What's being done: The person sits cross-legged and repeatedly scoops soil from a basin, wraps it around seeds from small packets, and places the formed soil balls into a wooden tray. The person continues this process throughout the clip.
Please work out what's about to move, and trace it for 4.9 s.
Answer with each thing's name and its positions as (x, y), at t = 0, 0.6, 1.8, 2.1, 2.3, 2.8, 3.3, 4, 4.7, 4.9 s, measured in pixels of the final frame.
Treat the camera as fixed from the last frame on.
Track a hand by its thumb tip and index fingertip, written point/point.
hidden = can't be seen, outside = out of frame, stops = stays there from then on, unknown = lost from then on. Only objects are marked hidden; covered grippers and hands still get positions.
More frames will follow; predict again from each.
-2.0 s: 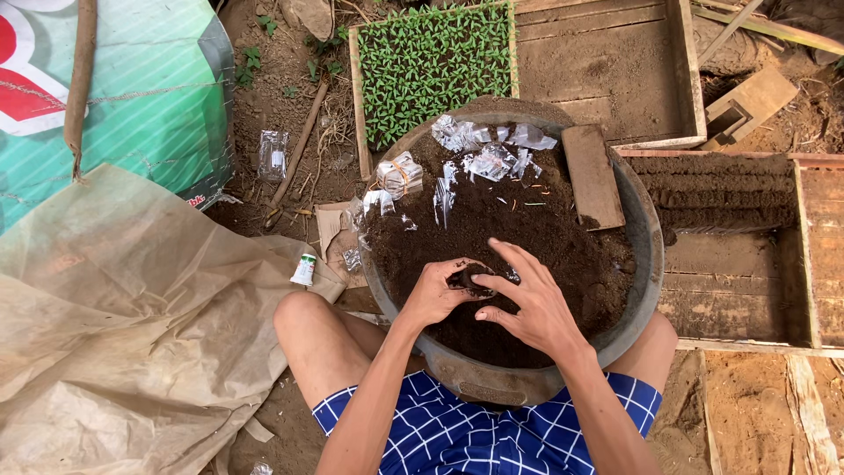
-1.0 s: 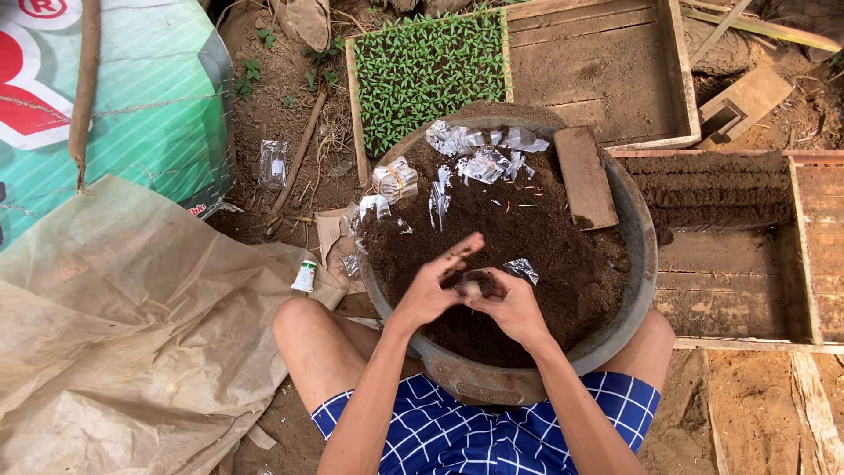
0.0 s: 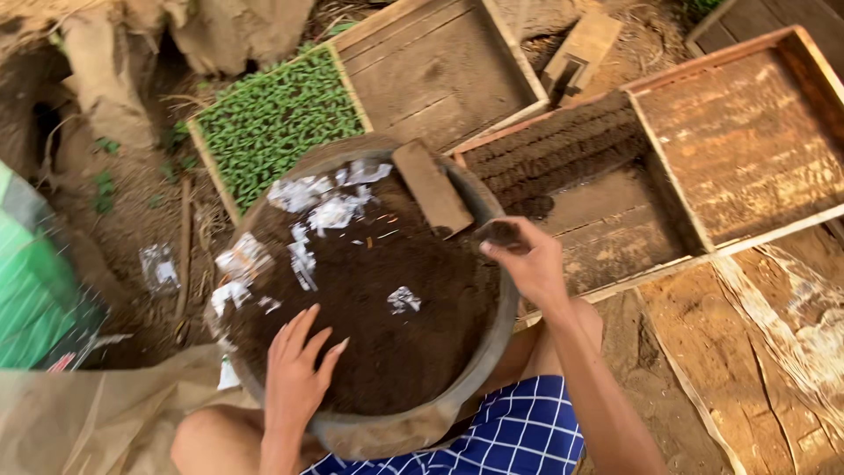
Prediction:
small soil-filled plastic sleeve: (502, 235) (562, 207) (552, 202) (551, 203) (551, 203) hidden hidden hidden hidden hidden
small clear plastic sleeve: (404, 301) (404, 301) (404, 301) (404, 301) (404, 301) (398, 297) (350, 298) (349, 309) (338, 303) (340, 312)
left hand: (341, 348)/(329, 332) (305, 348)/(301, 353) (319, 346)/(314, 349) (324, 345)/(319, 344) (333, 343)/(323, 339) (335, 347)/(324, 341) (348, 310)/(345, 296) (355, 319)/(340, 307) (335, 313)/(328, 317) (338, 313)/(332, 317)
right hand: (482, 248)/(490, 227) (554, 216)/(562, 208) (551, 224)/(561, 194) (569, 234)/(579, 190) (566, 216)/(575, 194) (399, 304)/(416, 285) (347, 300)/(347, 303) (351, 302)/(343, 301) (347, 298)/(336, 292) (338, 317)/(328, 308)

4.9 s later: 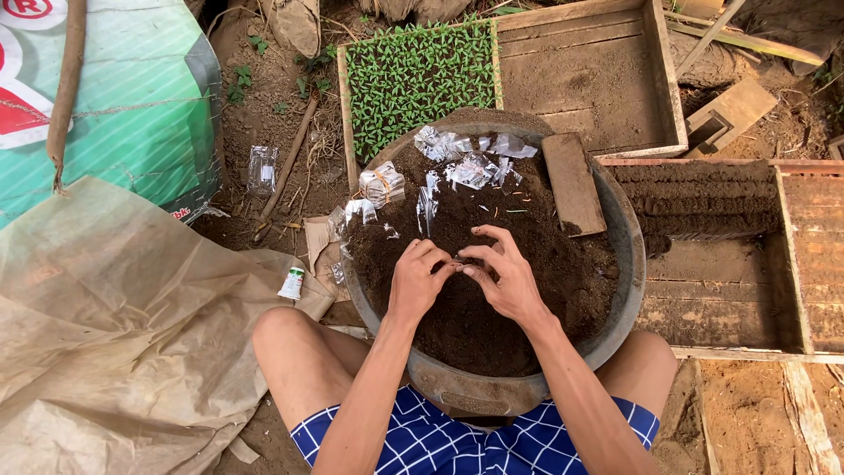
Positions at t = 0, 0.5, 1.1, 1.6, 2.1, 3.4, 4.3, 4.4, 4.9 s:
small clear plastic sleeve: (458, 263) (460, 268) (472, 276) (450, 259) (455, 267) (457, 270) (456, 276) stops
left hand: (459, 262)/(452, 264) (460, 266)/(453, 269) (474, 281)/(469, 285) (440, 270)/(436, 276) (449, 278)/(443, 281) (445, 278)/(446, 284) (445, 284)/(446, 283) (450, 288)/(444, 289) (453, 288)/(449, 287)
right hand: (466, 264)/(461, 253) (456, 282)/(463, 264) (468, 281)/(477, 278) (470, 257)/(465, 234) (489, 247)/(485, 278) (476, 325)/(474, 309) (456, 335)/(465, 302) (469, 339)/(467, 326) (491, 219)/(494, 245)

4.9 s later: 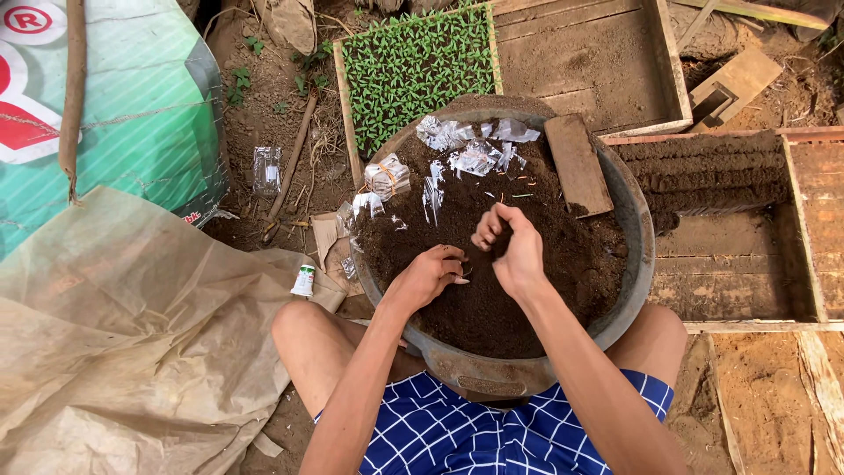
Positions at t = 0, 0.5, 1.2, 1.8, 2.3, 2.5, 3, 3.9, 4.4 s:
small clear plastic sleeve: (463, 267) (459, 264) (464, 262) (446, 255) (450, 259) (447, 257) (452, 263) (444, 259) (444, 259)
left hand: (464, 276)/(459, 276) (458, 275)/(462, 275) (464, 269)/(466, 240) (464, 261)/(464, 247) (465, 270)/(459, 257) (464, 269)/(455, 257) (465, 274)/(462, 266) (459, 268)/(459, 254) (462, 269)/(461, 253)
right hand: (499, 205)/(504, 231) (466, 213)/(458, 236) (484, 269)/(479, 265) (461, 321)/(457, 305) (465, 253)/(452, 241) (460, 259)/(456, 253) (463, 269)/(462, 269) (465, 258)/(457, 250) (443, 280)/(450, 257)

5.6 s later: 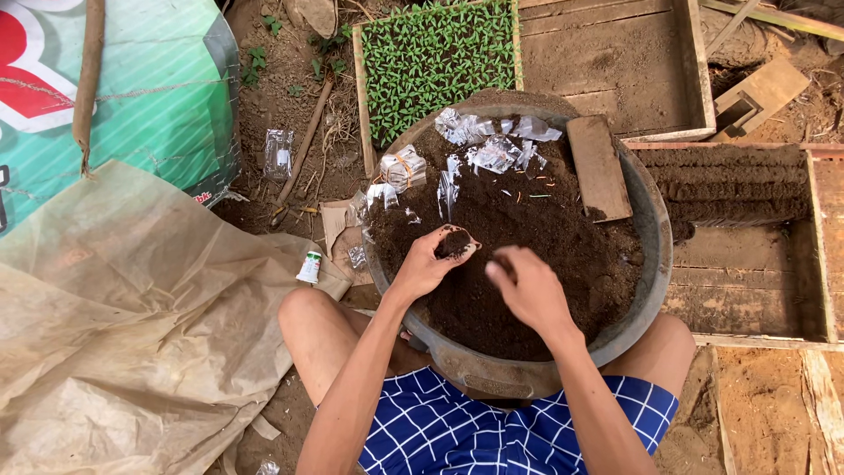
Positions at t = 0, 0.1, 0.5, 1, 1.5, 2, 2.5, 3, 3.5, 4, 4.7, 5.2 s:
small clear plastic sleeve: (454, 245) (452, 244) (455, 252) (459, 256) (462, 256) (478, 267) (502, 257) (507, 258) (510, 257) (509, 256) (737, 220) (698, 239)
left hand: (473, 247)/(474, 238) (472, 246)/(473, 239) (477, 262)/(474, 249) (473, 268)/(469, 256) (480, 268)/(476, 257) (497, 286)/(503, 252) (469, 264)/(460, 264) (520, 270)/(509, 253) (533, 258)/(523, 244) (519, 282)/(527, 238) (485, 257)/(482, 244) (461, 245)/(447, 246)
right hand: (489, 269)/(493, 256) (468, 330)/(474, 293) (487, 259)/(477, 250) (465, 275)/(461, 241) (473, 282)/(473, 234) (467, 281)/(466, 255) (489, 268)/(491, 247) (499, 264)/(500, 245) (508, 267)/(504, 249) (502, 263)/(502, 252) (717, 215)/(732, 207) (692, 235)/(695, 235)

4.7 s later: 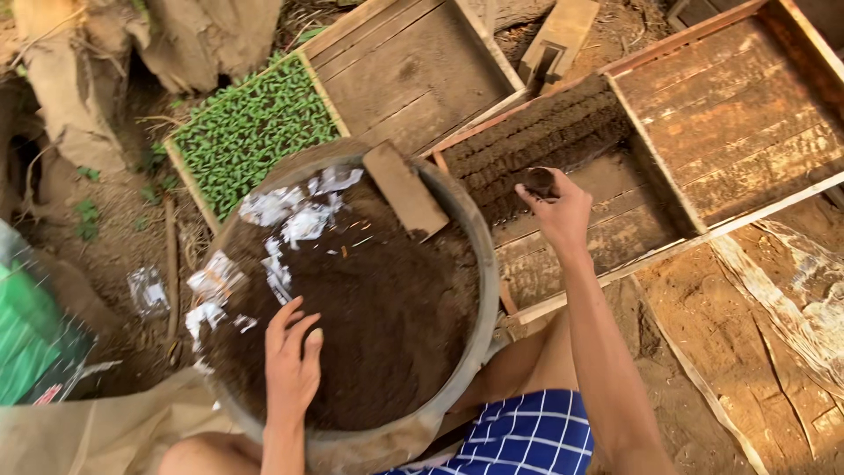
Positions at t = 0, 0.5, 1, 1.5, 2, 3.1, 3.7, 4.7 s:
small clear plastic sleeve: (539, 182) (559, 189) (548, 194) (548, 191) (544, 189) (531, 197) stops
small clear plastic sleeve: hidden hidden hidden hidden hidden (314, 224) (349, 292) (322, 291)
left hand: (316, 334)/(319, 317) (307, 324)/(306, 324) (311, 329)/(309, 329) (315, 330)/(316, 329) (318, 329)/(321, 329) (336, 338)/(338, 325) (335, 300)/(335, 289) (314, 301)/(305, 299)
right hand: (519, 186)/(529, 173) (548, 192)/(551, 190) (548, 210)/(553, 183) (555, 217)/(554, 183) (546, 219)/(553, 180) (333, 245)/(339, 225) (330, 285)/(325, 286) (325, 290)/(318, 278)

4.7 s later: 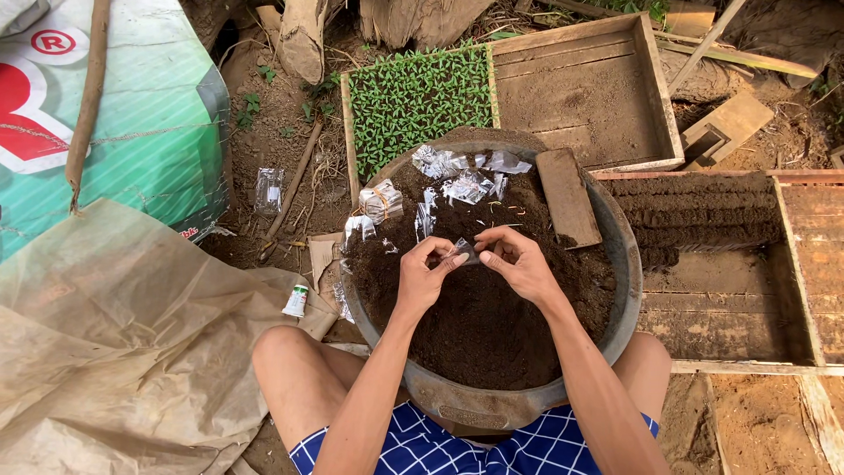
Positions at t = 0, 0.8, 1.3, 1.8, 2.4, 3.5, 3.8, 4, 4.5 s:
small clear plastic sleeve: (463, 252) (466, 287) (472, 308) (439, 272) (445, 268) (451, 289) (449, 287) stops
left hand: (466, 255)/(456, 251) (478, 267)/(480, 254) (472, 297)/(466, 305) (433, 272)/(432, 281) (440, 276)/(439, 282) (443, 295)/(445, 301) (444, 296)/(447, 300) (439, 299)/(443, 300) (441, 288)/(444, 297)
right hand: (479, 251)/(477, 238) (468, 278)/(475, 285) (471, 289)/(475, 299) (467, 241)/(449, 233) (455, 286)/(441, 296) (477, 221)/(475, 245) (471, 223)/(475, 249) (470, 229)/(469, 254) (459, 281)/(454, 277)

